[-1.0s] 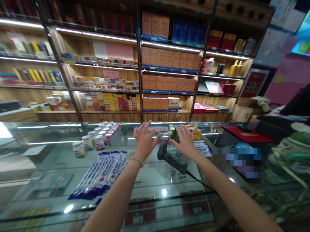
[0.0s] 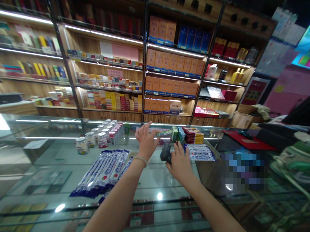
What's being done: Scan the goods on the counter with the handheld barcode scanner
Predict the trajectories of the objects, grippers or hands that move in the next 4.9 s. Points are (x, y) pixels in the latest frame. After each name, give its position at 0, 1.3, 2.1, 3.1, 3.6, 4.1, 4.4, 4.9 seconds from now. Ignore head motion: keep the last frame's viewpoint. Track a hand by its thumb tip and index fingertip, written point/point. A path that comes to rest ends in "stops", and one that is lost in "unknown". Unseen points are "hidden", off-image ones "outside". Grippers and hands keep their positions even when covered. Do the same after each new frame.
black handheld barcode scanner: (170, 158) (180, 152) (173, 154) (173, 162) stops
right hand: (167, 162)/(171, 153) (171, 156)/(174, 158) (171, 159)/(173, 151) (167, 134)/(166, 129) (168, 132)/(167, 131) (168, 132)/(167, 130) (169, 132)/(168, 132) (167, 133)/(166, 132)

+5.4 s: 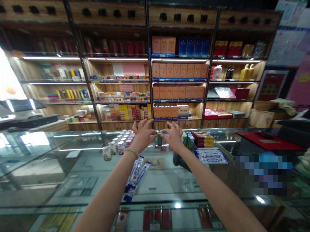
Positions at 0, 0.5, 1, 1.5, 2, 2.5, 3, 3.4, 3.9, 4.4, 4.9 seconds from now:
small green gum pack: (159, 138) (142, 141) (138, 139) (138, 140) (138, 142) (138, 143) (139, 140) (139, 139) stops
left hand: (156, 136)/(156, 136) (137, 140)/(138, 140) (132, 141)/(134, 142) (134, 139)/(136, 140) (133, 139)/(136, 137) (132, 141)/(135, 140) (138, 141)/(137, 138) (139, 141)/(137, 137) (138, 141)/(137, 136) (139, 138)/(138, 134) (145, 137)/(144, 134)
right hand: (161, 134)/(162, 133) (143, 138)/(144, 137) (139, 140)/(139, 139) (140, 139)/(139, 139) (139, 142)/(140, 137) (141, 147)/(140, 138) (142, 144)/(141, 136) (142, 143)/(141, 135) (142, 144)/(141, 134) (143, 143)/(145, 131) (152, 142)/(153, 133)

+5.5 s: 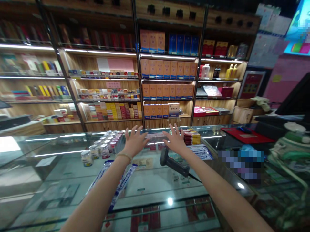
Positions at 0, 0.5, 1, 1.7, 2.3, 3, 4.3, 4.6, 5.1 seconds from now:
small green gum pack: (172, 140) (172, 140) (172, 140) (171, 137) (171, 136) (163, 136) (162, 137) stops
left hand: (148, 139)/(147, 135) (165, 136)/(164, 131) (170, 138)/(171, 133) (170, 139)/(172, 137) (170, 138)/(170, 137) (161, 138)/(162, 136) (155, 142)/(156, 138) stops
right hand: (164, 140)/(163, 132) (175, 139)/(176, 130) (173, 141)/(173, 131) (175, 138)/(174, 135) (174, 137)/(173, 136) (166, 137)/(165, 136) (170, 139)/(168, 135) (170, 145)/(171, 137) (167, 168)/(172, 154)

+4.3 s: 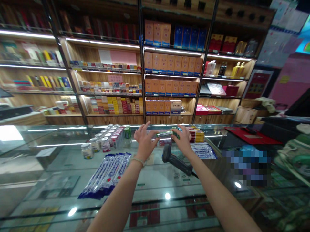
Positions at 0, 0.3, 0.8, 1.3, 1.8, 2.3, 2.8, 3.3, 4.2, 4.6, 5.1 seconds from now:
black handheld barcode scanner: (175, 162) (175, 162) (175, 162) (172, 159) (174, 152) (171, 153) (171, 152) (170, 157) (170, 164) stops
right hand: (173, 135)/(171, 131) (173, 141)/(174, 133) (169, 165)/(174, 151) (169, 163)/(173, 154) (173, 157)/(173, 149) (167, 159)/(166, 151) (169, 158)/(168, 151) (168, 161)/(171, 154) (170, 142)/(170, 132) (168, 136)/(167, 130) (169, 133)/(169, 132)

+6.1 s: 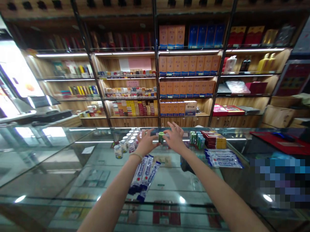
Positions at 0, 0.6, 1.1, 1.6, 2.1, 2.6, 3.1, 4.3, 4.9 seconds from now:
small green gum pack: (161, 137) (147, 137) stops
left hand: (159, 144)/(159, 139) (141, 141)/(144, 136) (140, 141)/(144, 136) (143, 141)/(145, 138) (143, 140)/(145, 138) (144, 141)/(146, 138) (144, 138)/(146, 132) (171, 134)/(171, 129) (185, 133)/(186, 128)
right hand: (164, 136)/(163, 134) (150, 140)/(150, 139) (148, 139)/(148, 137) (149, 139)/(149, 137) (151, 144)/(149, 136) (152, 143)/(149, 136) (150, 143)/(151, 131) (186, 137)/(187, 130) (195, 137)/(196, 129)

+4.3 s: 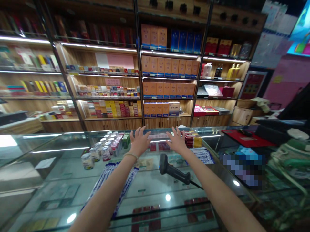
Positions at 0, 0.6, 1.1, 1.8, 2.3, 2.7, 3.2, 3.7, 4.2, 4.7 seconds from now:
small green gum pack: (173, 140) (173, 140) (173, 140) (172, 137) (168, 139) (162, 142) stops
left hand: (151, 138)/(151, 133) (165, 136)/(166, 131) (169, 140)/(171, 133) (169, 140)/(170, 139) (166, 138)/(166, 136) (159, 143)/(159, 141) (160, 146)/(159, 142) (159, 146)/(158, 142) (157, 145)/(157, 141) (155, 146)/(156, 142)
right hand: (166, 141)/(167, 133) (175, 140)/(176, 131) (174, 140)/(175, 133) (174, 138)/(174, 137) (171, 137)/(170, 136) (165, 142)/(164, 140) (167, 142)/(166, 140) (169, 140)/(167, 139) (169, 143)/(167, 139) (167, 148)/(168, 141)

